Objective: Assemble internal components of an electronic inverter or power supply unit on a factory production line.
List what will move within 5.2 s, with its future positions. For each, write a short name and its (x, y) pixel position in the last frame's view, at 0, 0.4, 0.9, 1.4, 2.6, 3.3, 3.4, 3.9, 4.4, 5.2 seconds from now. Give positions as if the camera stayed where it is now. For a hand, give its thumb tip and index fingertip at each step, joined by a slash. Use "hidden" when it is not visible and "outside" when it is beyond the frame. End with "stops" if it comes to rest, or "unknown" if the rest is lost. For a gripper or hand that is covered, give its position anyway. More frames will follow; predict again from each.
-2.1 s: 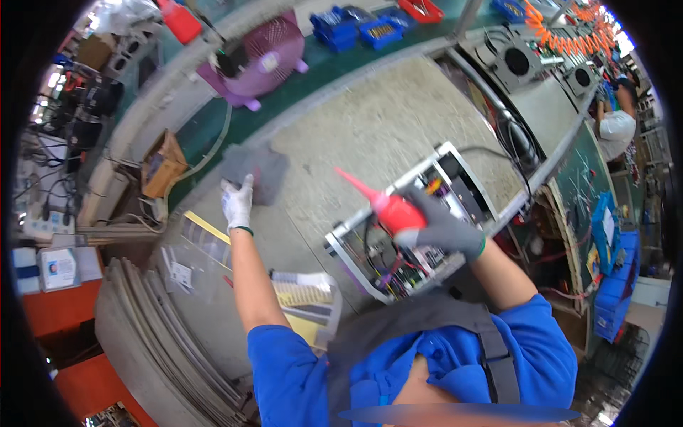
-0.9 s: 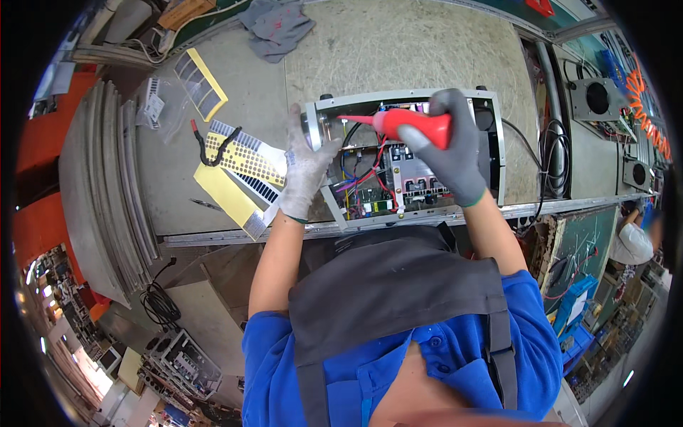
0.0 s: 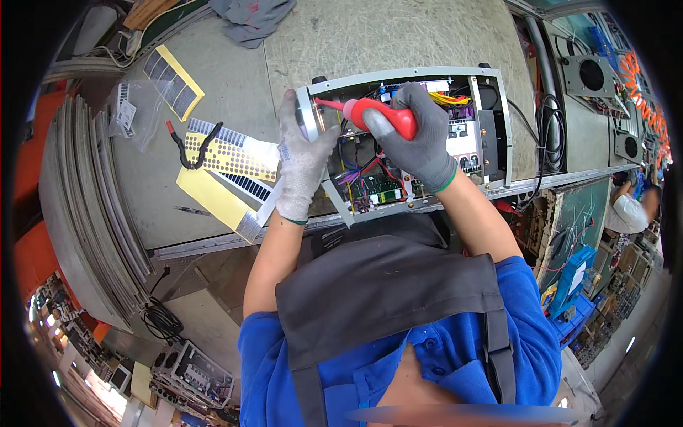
red glue squeeze bottle: (376, 115) (385, 117) (357, 113) (415, 108) (388, 101) (371, 107) (366, 108) (517, 118) (477, 100) (503, 119)
open metal inverter chassis with circuit boards: (403, 144) (404, 142) (403, 144) (403, 141) (401, 142) (400, 141) (400, 141) (419, 130) (412, 134) (412, 130)
left hand: (334, 130)/(293, 98) (301, 120)/(284, 105) (292, 121)/(287, 106) (296, 125)/(284, 109) (297, 136)/(287, 117) (303, 136)/(293, 118) (303, 136)/(292, 118) (361, 115)/(333, 66) (402, 108)/(389, 59) (400, 114)/(385, 60)
right hand: (368, 116)/(399, 115) (367, 117)/(392, 107) (340, 115)/(360, 107) (406, 94)/(432, 94) (371, 103)/(394, 92) (351, 111)/(368, 99) (346, 113)/(363, 101) (528, 105)/(539, 117) (467, 94)/(486, 98) (502, 110)/(513, 117)

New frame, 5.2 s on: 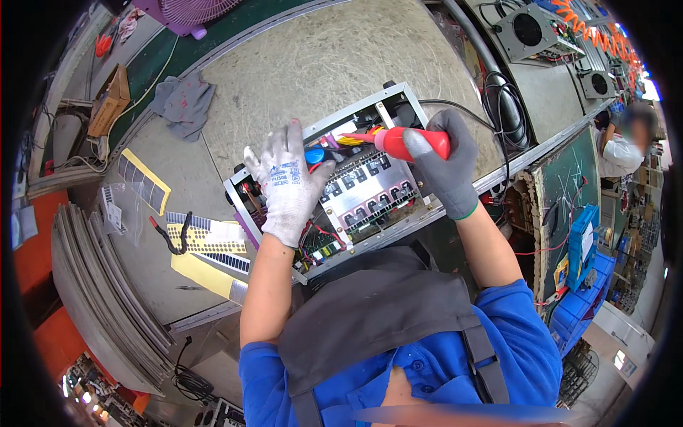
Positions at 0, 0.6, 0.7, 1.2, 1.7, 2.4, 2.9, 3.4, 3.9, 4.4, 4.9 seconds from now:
red glue squeeze bottle: (408, 142) (408, 137) (407, 139) (472, 138) (410, 176) (377, 172) (391, 196) (406, 223) (342, 280) (359, 276) (369, 266)
open metal inverter chassis with circuit boards: (337, 179) (335, 177) (333, 176) (350, 182) (339, 198) (333, 198) (328, 190) (339, 183) stops
left hand: (326, 167)/(292, 123) (322, 166)/(288, 123) (322, 166)/(288, 123) (360, 145)/(343, 91) (356, 125)/(334, 100) (356, 121)/(332, 99) (359, 117)/(335, 105) (241, 143)/(232, 123) (202, 241)/(193, 229) (221, 225)/(212, 210) (282, 254)/(292, 229)
right hand: (401, 134)/(421, 133) (400, 130)/(420, 131) (401, 129)/(421, 130) (497, 131)/(491, 132) (395, 173)/(420, 173) (387, 157)/(409, 157) (399, 150)/(420, 154) (414, 218)/(429, 205) (337, 289)/(354, 279) (353, 283)/(375, 270) (365, 267)/(386, 259)

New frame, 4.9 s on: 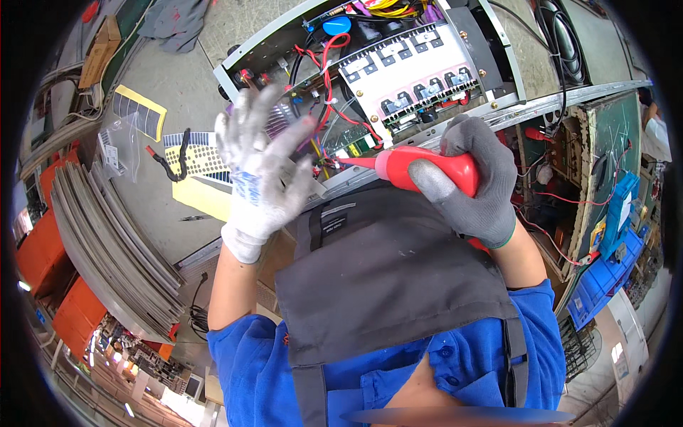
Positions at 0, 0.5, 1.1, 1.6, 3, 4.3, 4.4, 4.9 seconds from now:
red glue squeeze bottle: (422, 169) (434, 165) (457, 164) (450, 189) (567, 141) hidden hidden hidden
open metal inverter chassis with circuit boards: (371, 83) (371, 83) (371, 83) (371, 83) (371, 83) outside outside outside
left hand: (294, 158)/(306, 121) (327, 170)/(330, 132) (344, 164)/(341, 139) (354, 152)/(351, 133) (410, 158)/(433, 113) outside outside outside
right hand: (416, 170)/(447, 161) (434, 168)/(460, 160) (449, 162)/(482, 160) (438, 194)/(475, 183) (596, 137)/(593, 135) unknown

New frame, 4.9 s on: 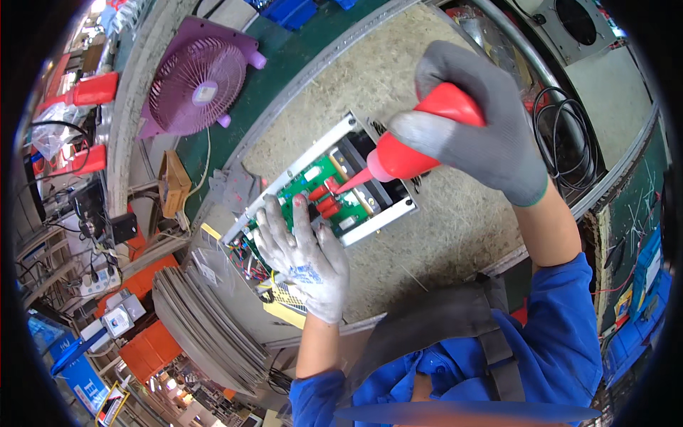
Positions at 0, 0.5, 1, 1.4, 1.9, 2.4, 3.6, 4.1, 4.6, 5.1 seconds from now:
red glue squeeze bottle: (418, 139) (398, 231) (379, 228) (247, 286) (245, 281) (236, 267) (228, 255) (227, 247) (294, 251) (279, 300)
open metal inverter chassis with circuit boards: (320, 203) (319, 202) (293, 228) (291, 227) (285, 230) (287, 236) (290, 234) (289, 237) (264, 247) (264, 247)
left hand: (319, 227)/(299, 196) (326, 222)/(304, 194) (262, 256)/(235, 240) (256, 255)/(241, 244) (259, 254)/(242, 244) (257, 254)/(241, 243) (257, 252)/(240, 243) (258, 251)/(243, 242) (285, 270)/(266, 254) (299, 273)/(276, 258)
right hand: (392, 136)/(423, 106) (388, 240)/(415, 231) (374, 205)/(387, 183) (254, 290)/(241, 288) (251, 283)/(238, 284) (231, 272)/(224, 259) (225, 267)/(210, 245) (214, 260)/(211, 226) (276, 243)/(297, 216) (281, 306)/(274, 299)

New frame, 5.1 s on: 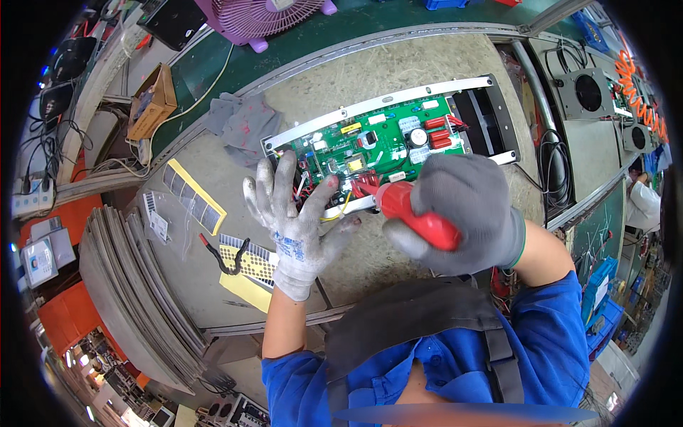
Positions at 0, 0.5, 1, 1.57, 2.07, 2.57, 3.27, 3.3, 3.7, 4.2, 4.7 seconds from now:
red glue squeeze bottle: (414, 211) (423, 93) (394, 178) (380, 158) (387, 146) (372, 147) (372, 150) (375, 149) (371, 150) (333, 150) (374, 168)
open metal inverter chassis with circuit boards: (386, 144) (377, 126) (372, 115) (374, 114) (366, 114) stops
left hand: (344, 218)/(334, 187) (295, 142)/(291, 117) (274, 69)/(273, 55) (274, 69)/(272, 54) (274, 67)/(277, 50) (272, 64)/(274, 47) (271, 64)/(273, 48) (271, 64)/(273, 48) (273, 64)/(275, 47) (276, 62)/(276, 42) (269, 57)/(270, 39)
right hand: (395, 227)/(420, 204) (417, 60)/(424, 59) (374, 188)/(413, 186) (361, 161)/(394, 163) (389, 138)/(418, 128) (362, 144)/(399, 131) (358, 142)/(396, 132) (359, 142)/(397, 132) (367, 136)/(402, 126) (318, 143)/(355, 127) (364, 157)/(394, 147)

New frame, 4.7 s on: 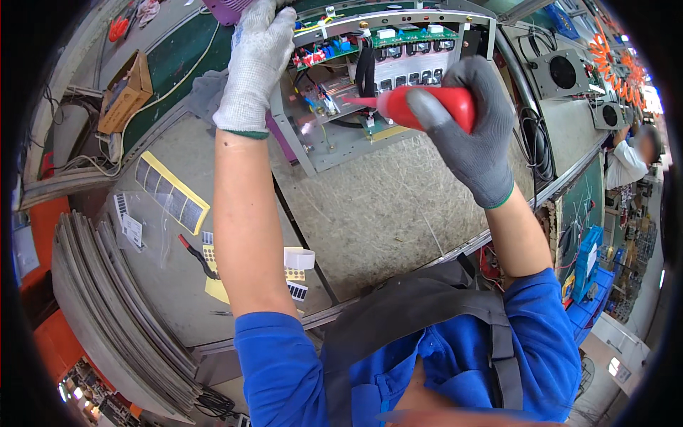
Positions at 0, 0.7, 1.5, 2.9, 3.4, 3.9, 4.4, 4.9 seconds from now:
red glue squeeze bottle: (422, 107) (405, 107) (409, 112) (435, 127) (390, 118) (395, 125) (409, 128) (491, 134)
open metal inverter chassis with circuit boards: (379, 77) (374, 76) (370, 84) (372, 89) (379, 73) (382, 76) (384, 82) (384, 95)
left hand: (283, 12)/outside (287, 9)/outside (280, 8)/outside outside outside outside (307, 2)/outside (315, 28)/(308, 4)
right hand: (413, 93)/(442, 85) (387, 102)/(414, 92) (388, 105)/(409, 102) (426, 114)/(457, 115) (370, 113)/(388, 105) (376, 118)/(396, 110) (388, 120)/(412, 114) (521, 111)/(514, 104)

